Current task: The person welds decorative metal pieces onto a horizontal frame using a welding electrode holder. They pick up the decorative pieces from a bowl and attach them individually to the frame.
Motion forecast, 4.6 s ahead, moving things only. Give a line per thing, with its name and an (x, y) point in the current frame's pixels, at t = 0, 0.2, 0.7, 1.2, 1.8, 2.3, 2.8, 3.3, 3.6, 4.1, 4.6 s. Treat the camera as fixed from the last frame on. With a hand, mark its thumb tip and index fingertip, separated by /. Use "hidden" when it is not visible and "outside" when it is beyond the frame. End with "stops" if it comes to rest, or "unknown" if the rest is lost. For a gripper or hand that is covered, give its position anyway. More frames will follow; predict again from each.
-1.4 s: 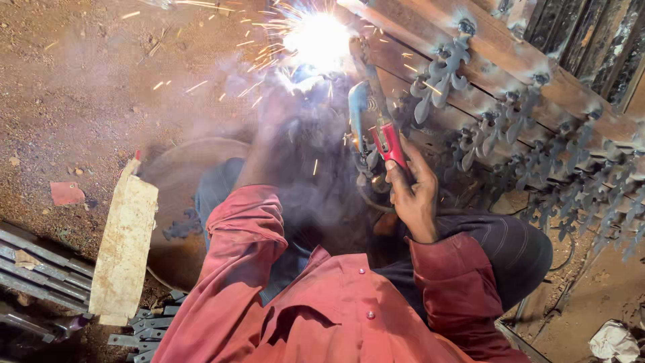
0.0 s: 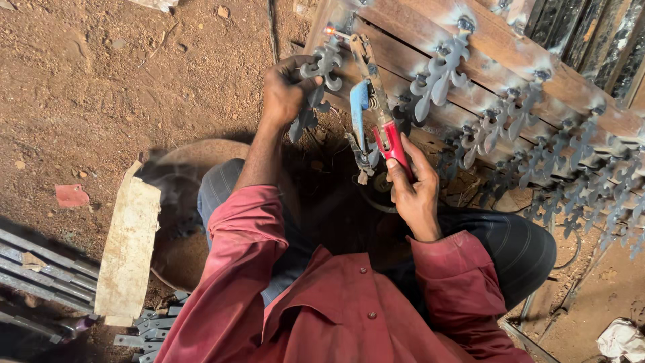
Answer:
red and blue welding electrode holder: (378, 111) (364, 116) (370, 117) (381, 121) (392, 128) (383, 112) (379, 113) (378, 116) (456, 152) (500, 173) (533, 173)
gray metal fleur-de-lis ornament: hidden hidden hidden hidden hidden hidden hidden hidden hidden (193, 219) (208, 195)
left hand: (320, 79)/(315, 61) (319, 79)/(315, 61) (320, 81)/(315, 64) (320, 77)/(316, 66) (308, 80)/(296, 55) (320, 81)/(316, 69) (320, 82)/(315, 68) (312, 86)/(312, 67) (202, 60)/(202, 56) (221, 210)/(205, 194) (203, 205)/(189, 193)
right hand: (389, 162)/(400, 134) (388, 166)/(400, 140) (385, 168)/(401, 150) (398, 161)/(400, 146) (406, 160)/(392, 165) (393, 167)/(400, 150) (389, 167)/(396, 147) (390, 168)/(397, 147) (429, 190)/(437, 164) (457, 206)/(457, 178) (476, 208)/(485, 177)

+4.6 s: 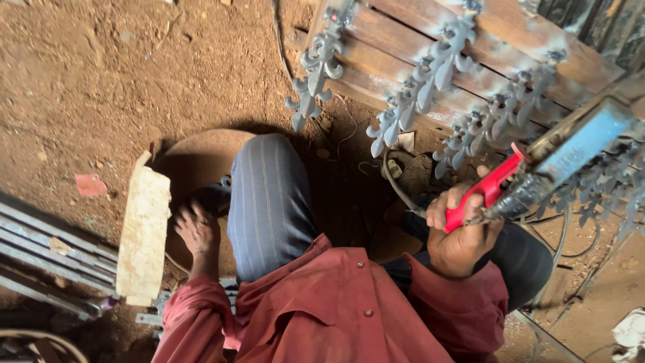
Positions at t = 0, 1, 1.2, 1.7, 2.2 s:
red and blue welding electrode holder: (539, 163) (563, 90) (527, 53) (517, 42) (519, 56)
gray metal fleur-de-lis ornament: (210, 198) (303, 16) outside (356, 1) (354, 5)
flattened red and cream Weldex carton: (143, 232) (169, 232) (168, 211) (173, 214) (173, 214)
left hand: (205, 208)/(191, 196) (283, 25)/(269, 20) outside (334, 17)/outside (336, 5)/outside
right hand: (480, 202)/(489, 169) (498, 142)/(531, 103) (481, 116)/(493, 90) (483, 98)/(489, 82) (490, 107)/(493, 88)

